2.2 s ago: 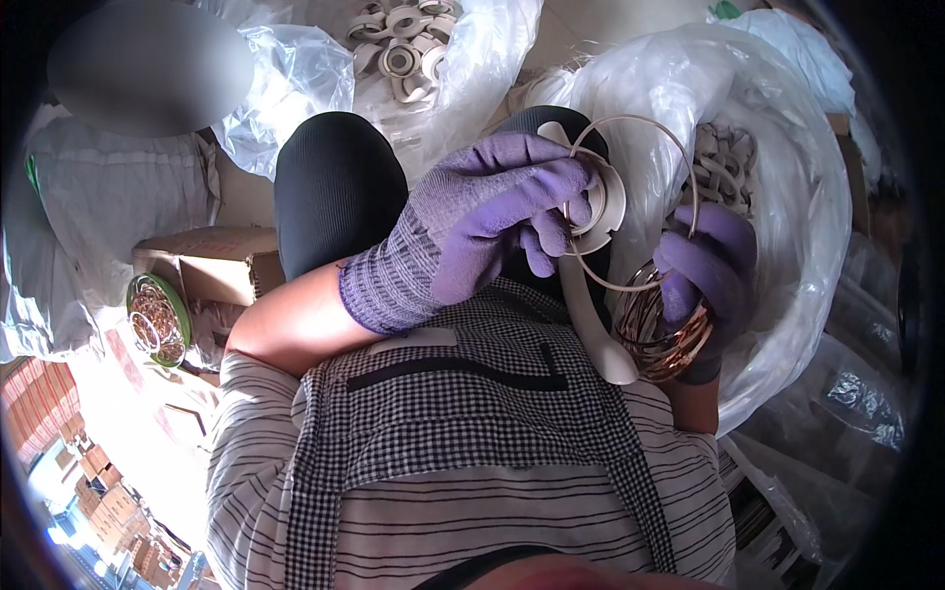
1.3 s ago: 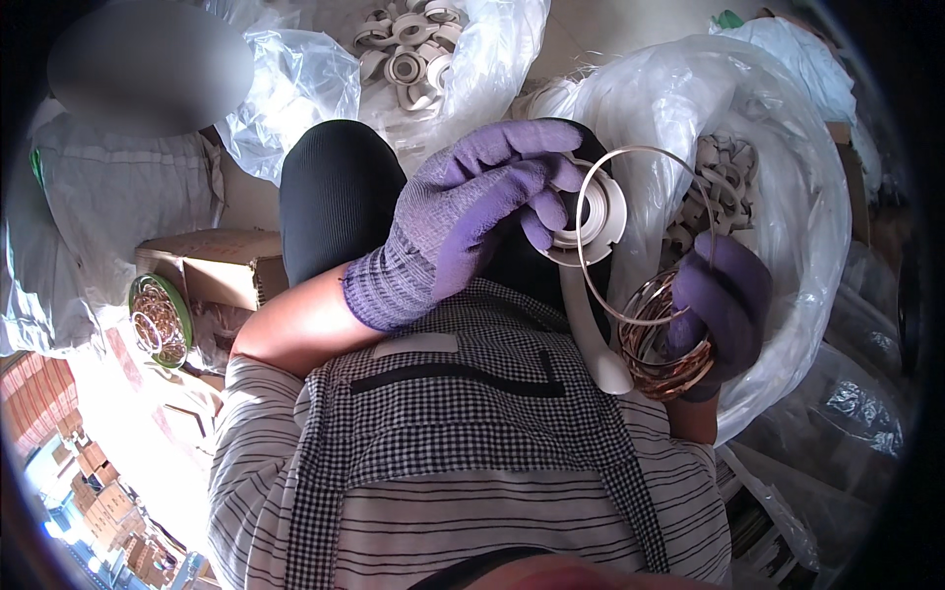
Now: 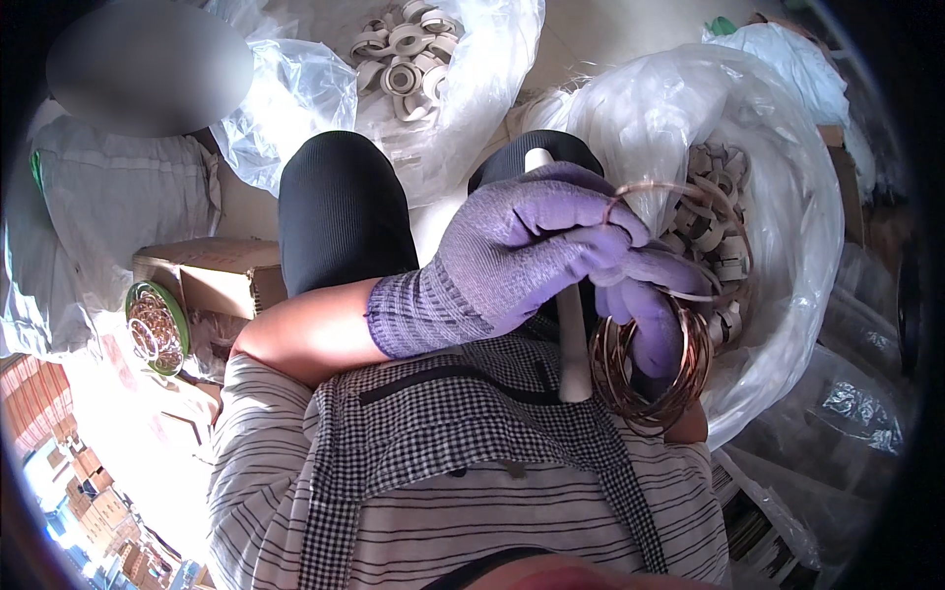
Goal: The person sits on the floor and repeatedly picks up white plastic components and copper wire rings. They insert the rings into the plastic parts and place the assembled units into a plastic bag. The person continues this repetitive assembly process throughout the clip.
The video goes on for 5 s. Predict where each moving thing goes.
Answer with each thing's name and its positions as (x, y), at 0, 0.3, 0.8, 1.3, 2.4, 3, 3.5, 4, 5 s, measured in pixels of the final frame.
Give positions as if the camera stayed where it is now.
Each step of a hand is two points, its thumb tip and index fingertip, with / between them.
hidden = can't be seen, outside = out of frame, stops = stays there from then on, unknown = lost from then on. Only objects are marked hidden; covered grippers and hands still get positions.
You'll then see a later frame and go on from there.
white plastic jug top with handle: (567, 251) (567, 251) (559, 222) (555, 213) (567, 225) (567, 225) (573, 228) (573, 220) (370, 55)
bunch of copper rings: (650, 358) (677, 342) (600, 276) (617, 288) (636, 272) (622, 277) (618, 291) (620, 286) (702, 322)
thin copper ring: (672, 242) (546, 226) (570, 223) (568, 224) (572, 228) (569, 225) (574, 231) (572, 220) hidden
left hand: (599, 252)/(627, 214) (518, 185)/(531, 150) (551, 191)/(551, 161) (544, 201)/(559, 166) (539, 273)/(560, 167) (545, 264)/(556, 164) (552, 282)/(568, 168) (557, 262)/(567, 164) (345, 49)/(351, 82)
right hand: (633, 302)/(622, 255) (655, 288)/(680, 211) (593, 226)/(600, 170) (588, 248)/(600, 169) (597, 288)/(597, 180) (576, 284)/(580, 165) (571, 288)/(594, 179) (567, 262)/(598, 167) (694, 281)/(692, 267)

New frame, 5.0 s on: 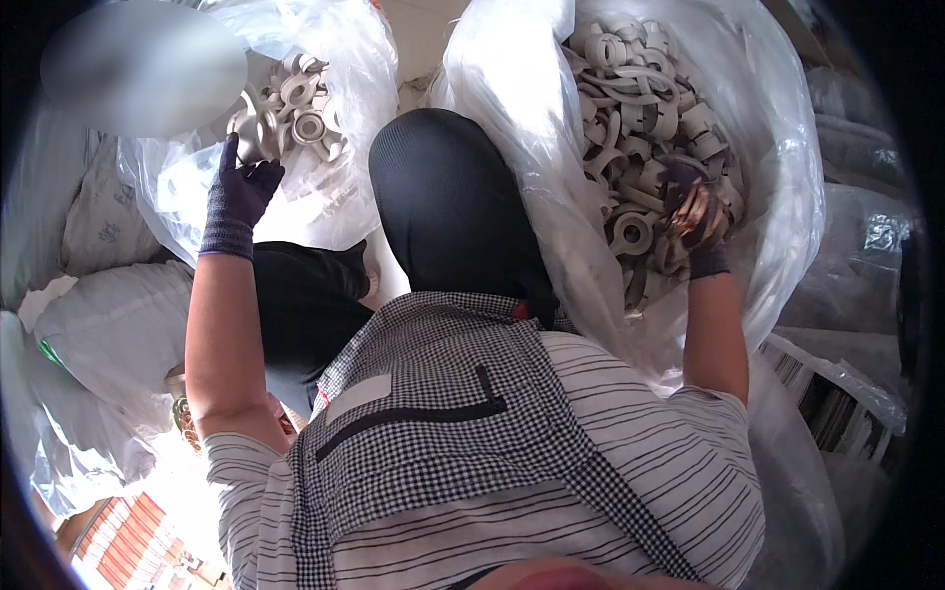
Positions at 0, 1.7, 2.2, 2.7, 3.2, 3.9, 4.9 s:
white plastic jug top with handle: hidden (518, 178) (467, 203) (459, 204) (462, 198) (418, 235) (472, 193)
bunch of copper rings: (698, 215) (598, 215) (594, 191) (657, 220) (584, 253) (572, 253) (609, 187)
thin copper ring: hidden hidden hidden (477, 187) (435, 192) (202, 430) hidden
left hand: (236, 138)/(262, 157) (511, 265)/(449, 90) (508, 247)/(477, 146) (416, 201)/(446, 182) (372, 205)/(391, 189) (195, 449)/(204, 451) (423, 244)/(396, 175)
right hand: (671, 177)/(663, 163) (509, 129)/(485, 103) (538, 111)/(522, 72) (638, 86)/(595, 63) (561, 183)/(541, 155) (539, 200)/(504, 139) (552, 119)/(530, 73)

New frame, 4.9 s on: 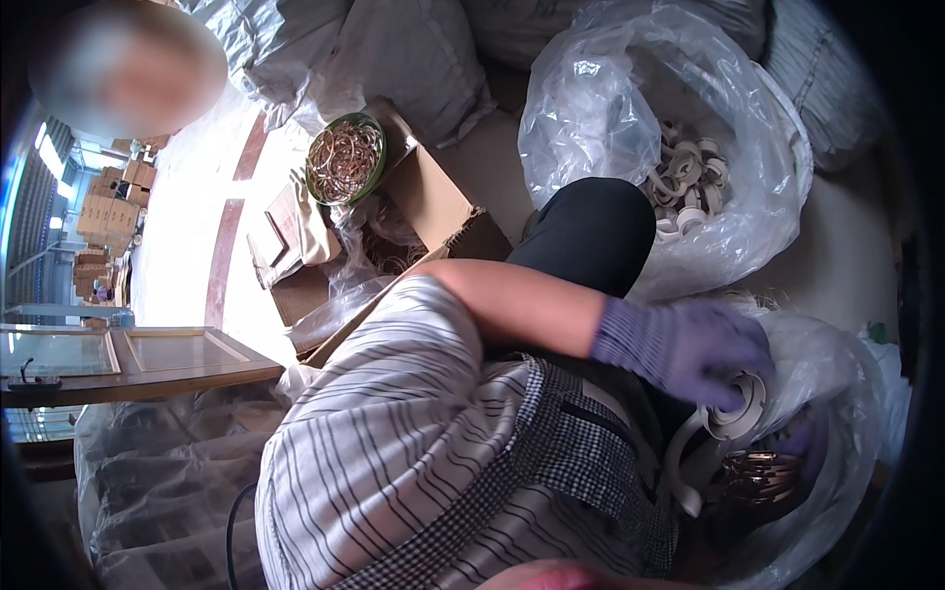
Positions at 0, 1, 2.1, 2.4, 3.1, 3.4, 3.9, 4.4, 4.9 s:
bunch of copper rings: (758, 478) (752, 511) (719, 493) (721, 492) (728, 518) (705, 485) (704, 462) (705, 459) (711, 470)
thin copper ring: hidden (755, 417) (765, 416) (764, 420) (763, 426) (728, 396) (729, 396) (727, 397) (721, 393)
left hand: (729, 402)/(761, 370) (738, 384)/(744, 383) (753, 363)/(754, 375) (758, 364)/(761, 381) (740, 410)/(764, 393) (725, 374)/(751, 359) (729, 361)/(752, 355) (727, 362)/(750, 356) (718, 378)/(746, 356)
right hand: (788, 434)/(801, 407) (807, 489)/(816, 454) (735, 470)/(759, 450) (738, 475)/(756, 456) (757, 456)/(758, 447) (719, 434)/(742, 431) (710, 412)/(760, 393) (706, 407)/(756, 389) (701, 422)/(745, 392)

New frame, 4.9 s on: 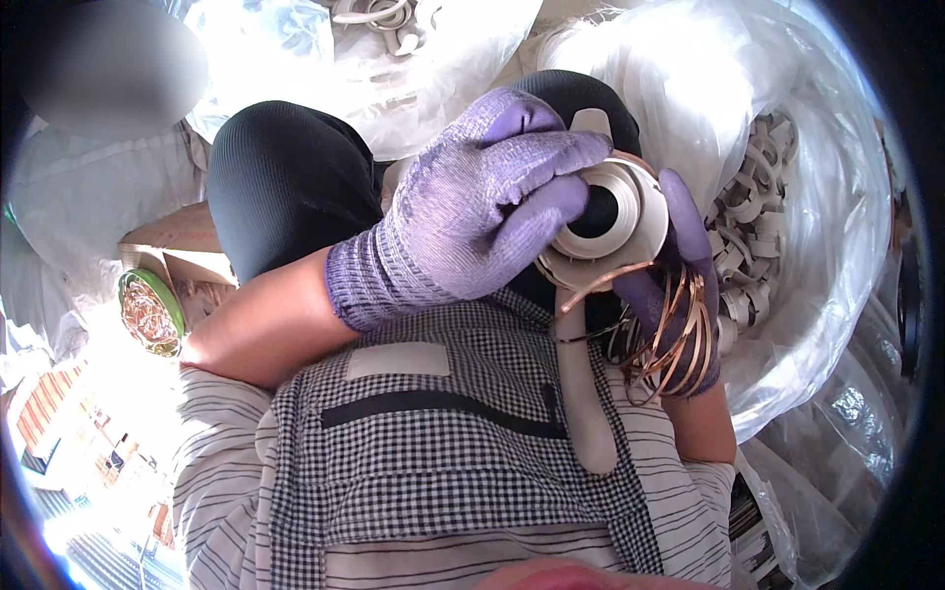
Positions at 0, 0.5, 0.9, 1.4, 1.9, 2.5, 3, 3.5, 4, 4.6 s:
white plastic jug top with handle: (598, 224) (594, 229) (600, 221) (587, 211) (574, 190) (566, 267) (568, 261) (683, 236) (482, 45) outside
bunch of copper rings: (664, 327) (657, 318) (652, 304) (635, 298) (618, 287) (612, 352) (604, 323) (678, 294) (641, 281) (703, 303)
thin copper ring: (602, 220) (593, 222) (600, 215) (589, 206) (574, 186) (581, 247) (577, 265) (689, 213) (478, 43) hidden
left hand: (570, 216)/(596, 146) (530, 289)/(597, 149) (526, 277)/(614, 145) (532, 249)/(602, 125) (549, 249)/(582, 116) (534, 229)/(568, 180) (592, 298)/(608, 186) (608, 345)/(649, 263) (419, 58)/(438, 36) outside
right hand: (603, 272)/(649, 171) (595, 292)/(628, 177) (592, 280)/(643, 147) (581, 254)/(633, 133) (573, 236)/(620, 117) (604, 283)/(660, 236) (579, 271)/(629, 236) (673, 195)/(675, 153) (642, 196)/(649, 153) (659, 179)/(661, 160)

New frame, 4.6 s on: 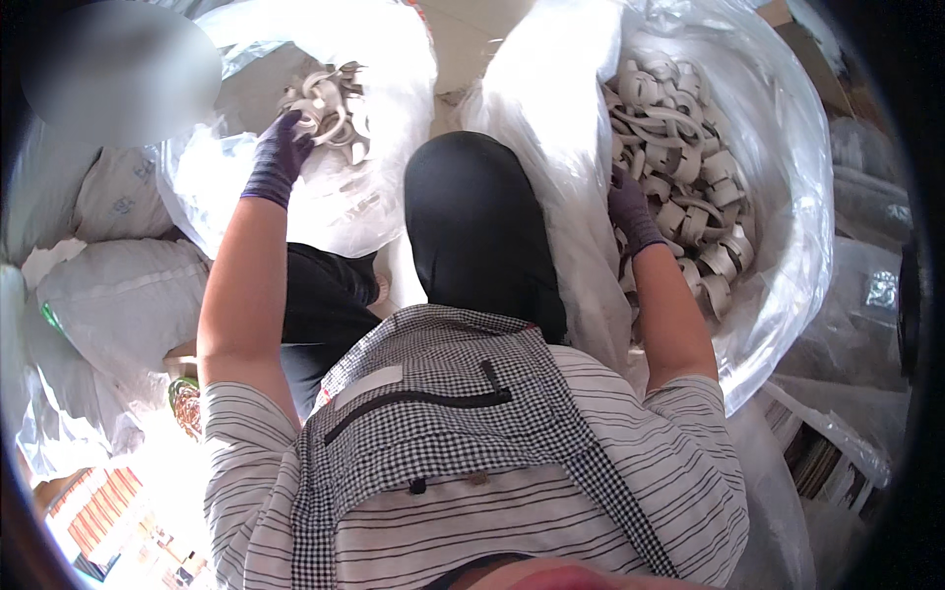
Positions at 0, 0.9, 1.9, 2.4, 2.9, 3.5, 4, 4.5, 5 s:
white plastic jug top with handle: hidden (606, 263) (485, 231) (485, 231) (504, 225) (526, 205) (527, 217) (515, 236) (515, 236)
bunch of copper rings: (616, 258) (715, 239) (550, 235) (646, 286) (598, 267) (605, 231) (603, 260) (587, 290) (560, 279)
thin copper ring: hidden hidden hidden (516, 220) (462, 213) (197, 414) hidden hidden hidden
left hand: (290, 113)/(294, 112) (457, 268)/(480, 223) (503, 267)/(492, 215) (421, 202)/(461, 198) (379, 227)/(410, 216) (190, 428)/(194, 424) (171, 402)/(167, 408) (509, 337)/(493, 235) (455, 245)/(471, 234)
right hand: (601, 182)/(598, 165) (700, 176)/(625, 183) (523, 174)/(511, 165) (580, 212)/(569, 188) (580, 204)/(555, 178) (549, 187)/(539, 153) (566, 197)/(557, 163) (552, 199)/(540, 148) (603, 247)/(587, 153)

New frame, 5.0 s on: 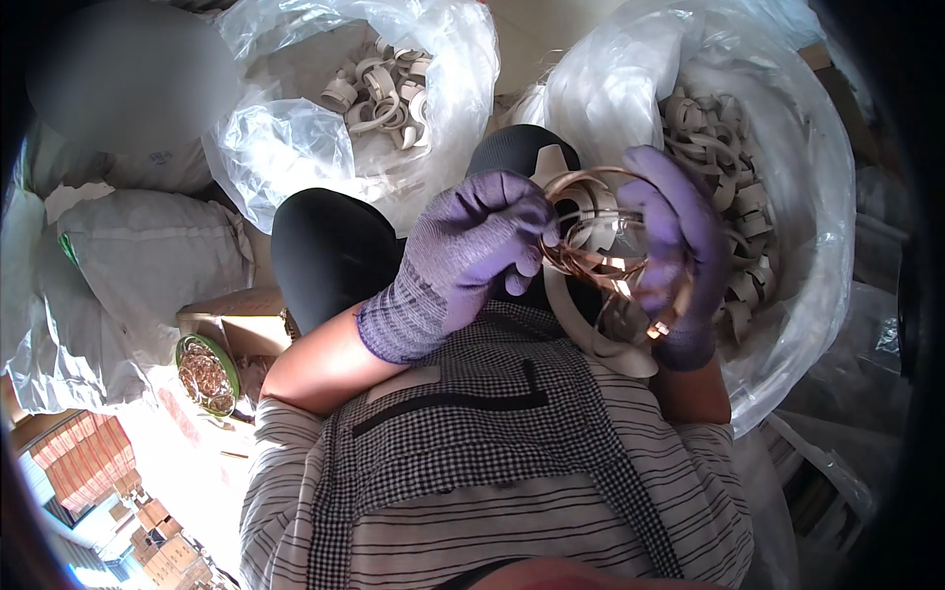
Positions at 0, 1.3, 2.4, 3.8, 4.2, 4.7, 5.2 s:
white plastic jug top with handle: (573, 224) (542, 255) (512, 218) (535, 229) (547, 233) stops
bunch of copper rings: (620, 258) (622, 290) (629, 276) (572, 274) (578, 281) (583, 277) (589, 286)
thin copper ring: hidden (556, 203) (541, 178) (539, 228) (551, 230) stops
left hand: (527, 216)/(541, 209) (487, 189)/(505, 205) (442, 182)/(466, 186) (511, 205)/(507, 179) (516, 209)/(522, 183) (506, 205)/(515, 186) (509, 230)/(516, 186)
right hand: (664, 229)/(650, 152) (588, 238)/(568, 192) (626, 209)/(621, 165) (556, 224)/(565, 173) (567, 248)/(585, 178) (579, 249)/(589, 178) (588, 269)/(585, 186)

